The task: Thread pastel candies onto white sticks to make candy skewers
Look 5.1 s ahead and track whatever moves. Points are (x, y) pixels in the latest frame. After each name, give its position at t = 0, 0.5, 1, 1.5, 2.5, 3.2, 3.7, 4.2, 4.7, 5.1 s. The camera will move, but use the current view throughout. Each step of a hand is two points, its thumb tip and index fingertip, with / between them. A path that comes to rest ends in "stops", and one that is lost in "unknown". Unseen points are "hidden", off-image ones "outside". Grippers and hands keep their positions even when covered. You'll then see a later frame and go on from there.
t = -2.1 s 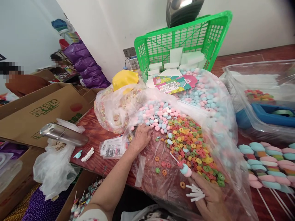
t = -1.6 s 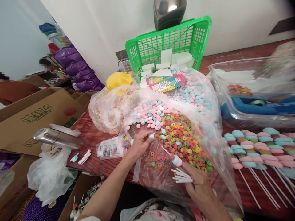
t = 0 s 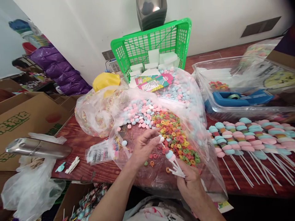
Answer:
pastel candy skewer: (169, 153) (174, 157) (185, 143) (175, 146) (175, 147) (165, 157) (166, 156) (164, 155) (167, 164) (183, 148)
bunch of white sticks: (177, 170) (192, 171) (206, 156) (189, 161) (186, 164) (173, 174) (177, 172) (168, 168) (178, 179) (204, 165)
pale blue marshmallow: (161, 139) (172, 137) (183, 136) (171, 140) (170, 141) (159, 152) (160, 149) (159, 149) (165, 159) (181, 143)
orange candy ring: hidden hidden hidden hidden hidden (152, 143) hidden hidden hidden (179, 138)
left hand: (161, 139)/(163, 133) (174, 155)/(181, 150) (155, 136)/(157, 134) (146, 148)/(155, 141) (153, 148)/(158, 144) (154, 146)/(151, 141) (157, 150)/(157, 146) (154, 139)/(162, 143) (161, 146)/(171, 157) (150, 145)/(151, 144)
right hand: (179, 170)/(166, 159) (178, 168)/(174, 174) (187, 156)/(182, 159) (186, 159)/(180, 162) (191, 168)/(176, 156) (179, 173)/(166, 164) (181, 173)/(167, 162) (179, 172)/(163, 155) (173, 175)/(165, 174) (184, 161)/(181, 166)

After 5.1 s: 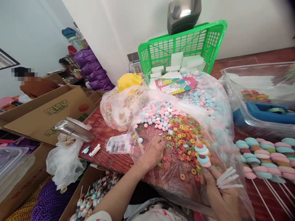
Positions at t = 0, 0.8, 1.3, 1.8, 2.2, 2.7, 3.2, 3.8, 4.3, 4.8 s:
pastel candy skewer: (202, 156) (190, 157) (191, 158) (187, 158) (181, 157) (179, 158) (179, 158) (180, 158) (179, 155) (179, 158)
bunch of white sticks: (228, 179) (209, 183) (209, 186) (202, 183) (192, 174) (187, 174) (186, 172) (189, 177) (188, 171) (183, 177)
pale blue marshmallow: (201, 150) (187, 153) (189, 153) (185, 153) (178, 152) (176, 154) stops
blue marshmallow: hidden (162, 146) (162, 148) (162, 146) (159, 142) (167, 143) (172, 146) (176, 146) (173, 147) (174, 148)
orange candy ring: (199, 145) (184, 148) (185, 148) (181, 149) (175, 149) (172, 150) hidden hidden hidden hidden
left hand: (165, 146)/(166, 145) (156, 132)/(156, 133) (160, 149)/(165, 149) (162, 149)/(166, 146) (161, 144)/(163, 138) (166, 142)/(166, 137) (172, 149)/(174, 143) (174, 149)/(176, 143) (170, 144)/(169, 133) (176, 140)/(177, 145)
right hand: (203, 169)/(198, 174) (196, 175)/(190, 164) (196, 175)/(190, 164) (200, 177)/(187, 167) (196, 178)/(181, 167) (192, 179)/(177, 163) (193, 179)/(177, 166) (190, 175)/(181, 179) (192, 174)/(182, 174) (193, 184)/(176, 165)

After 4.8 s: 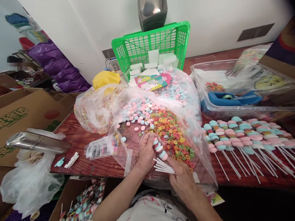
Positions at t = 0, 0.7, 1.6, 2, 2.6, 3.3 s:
bunch of white sticks: (164, 166) (166, 169) (181, 174) (181, 174) (180, 169) (176, 175)
blue marshmallow: (155, 141) (152, 141) (154, 148) (149, 144) (151, 143) (153, 142)
pink marshmallow: hidden hidden (149, 145) (146, 142) (149, 140) (150, 138)
left hand: (154, 133)/(156, 138) (153, 130)/(153, 136) (151, 151)/(153, 142) (145, 143)/(147, 141) (147, 136)/(151, 135) (149, 138)/(150, 135)
right hand: (172, 170)/(158, 157) (172, 167)/(159, 157) (163, 163)/(159, 167) (163, 164)/(160, 171) (168, 166)/(163, 169) (167, 168)/(160, 168)

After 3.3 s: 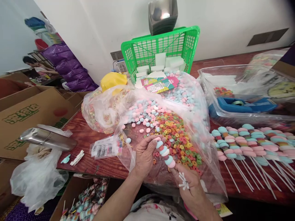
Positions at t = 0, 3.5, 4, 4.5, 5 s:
bunch of white sticks: (183, 181) hidden (181, 161) (173, 164) (174, 163)
pink marshmallow: hidden (149, 134) (150, 140) (150, 139) (154, 139)
left hand: (157, 140)/(158, 137) (150, 135)/(152, 131) (151, 144)/(150, 136) (152, 142)/(149, 133) (155, 142)/(154, 136)

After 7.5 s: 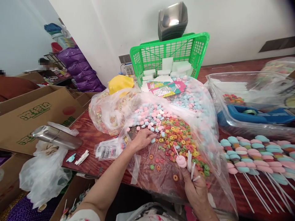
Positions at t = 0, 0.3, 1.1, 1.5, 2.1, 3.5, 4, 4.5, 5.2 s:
bunch of white sticks: (191, 166) (187, 165) (186, 165) (186, 165) (183, 168) (210, 165) (200, 164) (201, 166) (193, 167)
single white stick: (178, 155) (175, 155) (175, 156) (175, 157) (172, 157) (194, 152) (187, 152) (187, 152) (179, 155)
pink marshmallow: (181, 161) (179, 162) (178, 162) (178, 162) (176, 163) (200, 160) (192, 158) (192, 159) (185, 160)
blue marshmallow: (153, 140) (153, 140) (153, 140) (149, 137) (150, 142) hidden (153, 147) stops
left hand: (153, 134)/(153, 136) (153, 131)/(154, 133) (151, 136)/(153, 136) (149, 135)/(150, 136) (148, 142)/(152, 132) (167, 154)/(170, 155) (175, 157)/(176, 157) (170, 154)/(179, 155) (172, 145)/(171, 140)
right hand: (181, 168)/(177, 162) (181, 169)/(177, 168) (182, 171)/(177, 168) (181, 171)/(176, 167) (180, 173)/(175, 170) (203, 172)/(196, 165) (200, 173)/(191, 165) (200, 172)/(191, 165) (195, 174)/(185, 167)

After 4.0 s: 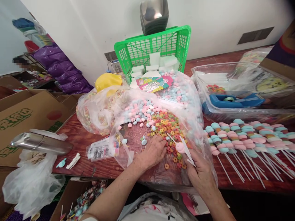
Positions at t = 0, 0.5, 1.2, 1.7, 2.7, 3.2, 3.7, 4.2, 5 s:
bunch of white sticks: (187, 152) (188, 153) (181, 155) (177, 152) (175, 158) (174, 156) (183, 151) (181, 150) (199, 159)
single white stick: (175, 142) (175, 142) (169, 146) (168, 144) (166, 148) (165, 147) (173, 143) (171, 143) (183, 144)
pink marshmallow: (180, 147) (180, 147) (174, 150) (173, 150) (170, 152) (169, 152) (178, 151) (176, 149) (183, 151)
blue marshmallow: (144, 142) (144, 142) (144, 142) (144, 142) (144, 142) (144, 142) (144, 142) (148, 148) (150, 150)
red candy ring: hidden hidden (158, 136) (158, 135) (157, 138) (160, 141) (175, 147) (174, 146) (183, 147)
left hand: (166, 148)/(166, 148) (161, 147)/(170, 146) (160, 137)/(160, 133) (158, 140)/(160, 135) (157, 138)/(158, 136) (161, 140)/(159, 136) (163, 150)/(165, 144) (146, 144)/(150, 142) (148, 153)/(153, 150)
right hand: (187, 160)/(179, 153) (187, 158)/(179, 154) (183, 161)/(174, 156) (184, 161)/(175, 155) (180, 165)/(169, 159) (175, 163)/(167, 158) (181, 159)/(174, 154) (179, 157)/(173, 154) (180, 156)/(176, 160)

